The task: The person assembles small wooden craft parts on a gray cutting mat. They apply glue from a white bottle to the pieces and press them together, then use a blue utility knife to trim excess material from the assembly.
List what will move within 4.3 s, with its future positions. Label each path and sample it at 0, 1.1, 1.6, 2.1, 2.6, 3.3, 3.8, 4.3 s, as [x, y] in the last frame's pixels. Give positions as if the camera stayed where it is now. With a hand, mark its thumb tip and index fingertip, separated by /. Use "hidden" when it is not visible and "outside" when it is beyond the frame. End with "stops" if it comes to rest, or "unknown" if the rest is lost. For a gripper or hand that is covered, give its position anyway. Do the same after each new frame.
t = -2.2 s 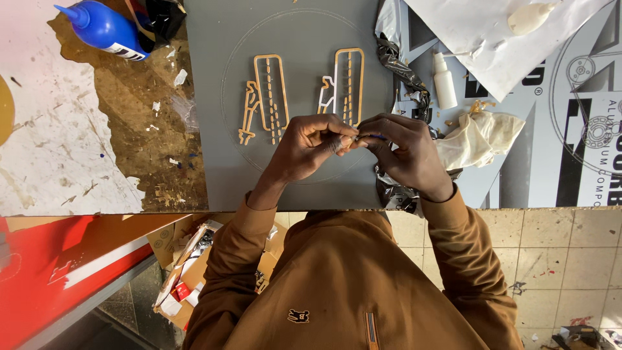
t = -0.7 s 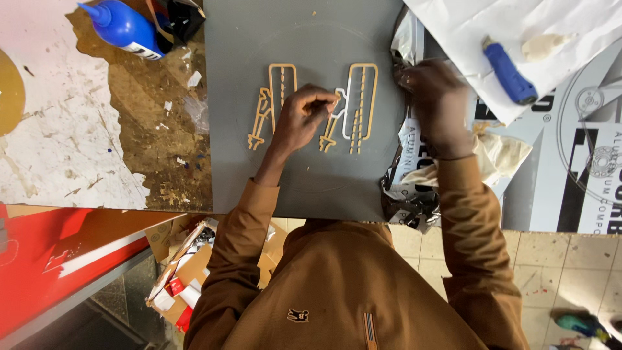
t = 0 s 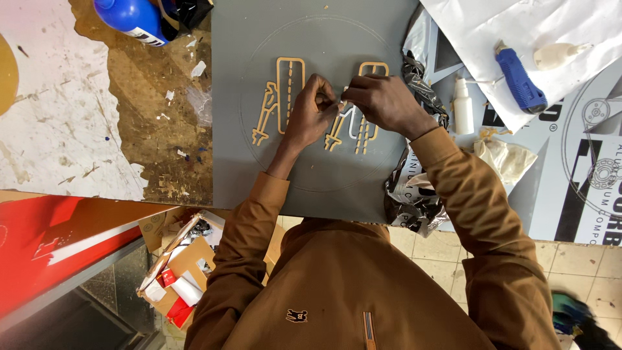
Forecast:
left hand: [339, 105]/[332, 94] [338, 107]/[335, 98] [340, 99]/[333, 99] [340, 105]/[334, 99] [339, 103]/[339, 100] [341, 100]/[344, 92] [342, 97]/[348, 97] [338, 88]/[343, 86]
right hand: [348, 98]/[349, 102] [351, 98]/[351, 103] [356, 97]/[348, 102] [355, 104]/[350, 108] [360, 107]/[349, 104] [355, 108]/[351, 108] [357, 113]/[348, 107] [362, 123]/[347, 97]

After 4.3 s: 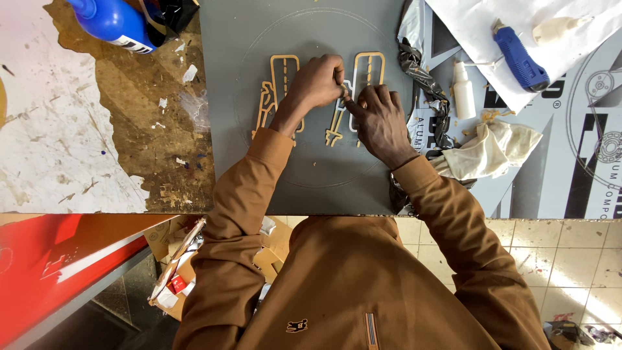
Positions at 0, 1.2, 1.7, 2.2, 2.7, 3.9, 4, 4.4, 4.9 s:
small white glue bottle: [464, 93] [477, 75] [360, 104] [421, 104] [402, 69] outside stops
tiny white craft piece: [345, 88] [346, 84] [346, 83] [348, 85] [362, 58] hidden hidden hidden hidden
left hand: [335, 85]/[339, 83] [345, 95]/[335, 82] [346, 81]/[335, 80] [350, 85]/[345, 84] [361, 65]/[370, 58] [352, 122]/[367, 55] [351, 120]/[369, 60] [348, 122]/[369, 53] [340, 112]/[371, 56]
right hand: [362, 118]/[345, 94] [470, 81]/[488, 60] [359, 102]/[367, 117] [427, 98]/[409, 111] [420, 67]/[406, 79] [377, 100]/[374, 68] [382, 94]/[376, 70] [373, 111]/[380, 74] [369, 128]/[377, 77]

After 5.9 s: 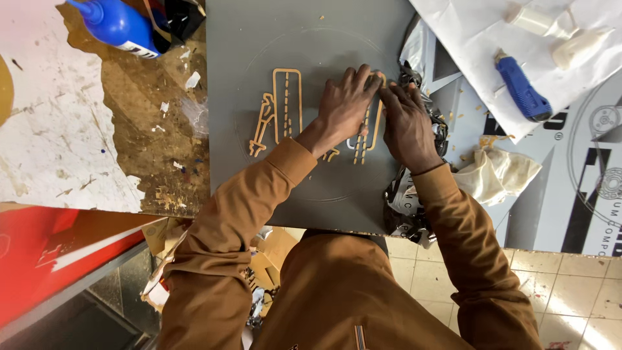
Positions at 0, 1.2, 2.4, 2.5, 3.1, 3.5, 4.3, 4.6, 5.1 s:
blue utility knife: [522, 87] [522, 87] [522, 87] [522, 87] [519, 81] [531, 88] [362, 211] [365, 222] [385, 225]
large thin tan ring: hidden hidden outside outside outside outside [244, 120] [238, 165] [272, 172]
left hand: [362, 132]/[378, 74] [294, 167]/[303, 157] [320, 182]/[323, 162] [368, 206]/[375, 182] outside outside [340, 179]/[350, 178] [344, 198]/[361, 192] [373, 198]/[386, 192]
right hand: [390, 112]/[379, 84] [309, 207]/[299, 193] [367, 190]/[350, 165] [387, 171]/[349, 180] [510, 97]/[536, 73] [524, 101]/[534, 77] [373, 199]/[366, 173] [379, 205]/[377, 184] [400, 197]/[386, 188]

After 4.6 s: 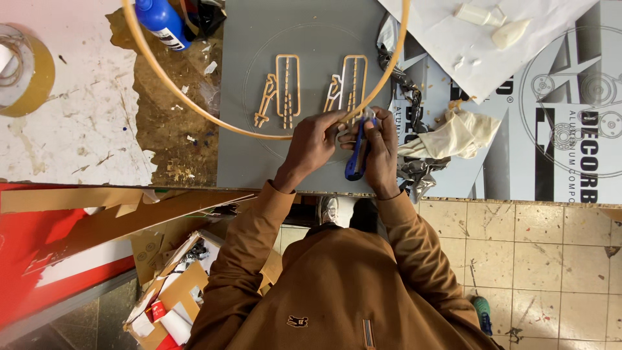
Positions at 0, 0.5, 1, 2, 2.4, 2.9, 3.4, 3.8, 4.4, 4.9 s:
blue utility knife: [358, 151] [377, 151] [376, 151] [404, 139] [413, 135] [361, 157] [361, 159] [361, 162] [355, 159] [354, 160]
large thin tan ring: [264, 19] [288, 20] [290, 18] [256, 6] [262, 10] [273, 24] [275, 28] [275, 26] [239, 21] [236, 26]
crumpled cream cloth: [459, 135] [459, 135] [459, 135] [474, 135] [460, 138] stops
left hand: [339, 125]/[352, 116] [363, 122]/[373, 113] [359, 124]/[368, 117] [328, 110]/[332, 101] [330, 114]/[335, 107] [345, 124]/[354, 117] [347, 126]/[355, 120] [344, 131]/[355, 119] [343, 124]/[352, 114] [342, 125]/[350, 110]
right hand: [368, 123]/[365, 110] [384, 113]/[372, 113] [381, 114]/[370, 116] [436, 86]/[442, 62] [392, 127]/[393, 113] [359, 114]/[347, 122] [366, 116]/[353, 126] [361, 118]/[352, 129] [359, 113]/[348, 122] [358, 114]/[346, 123]

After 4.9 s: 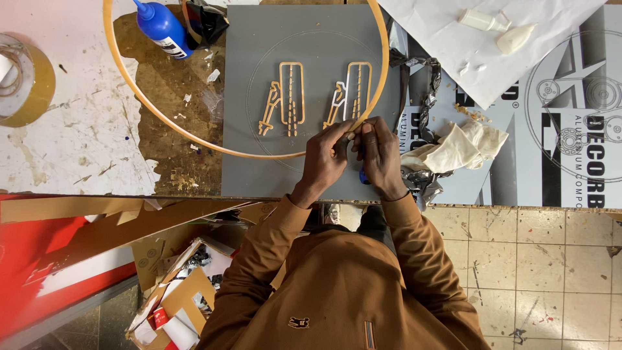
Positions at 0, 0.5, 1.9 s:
large thin tan ring: [246, 41] [245, 41] [232, 45]
right hand: [367, 124]/[354, 133] [369, 126]/[365, 127] [367, 125]/[365, 124]

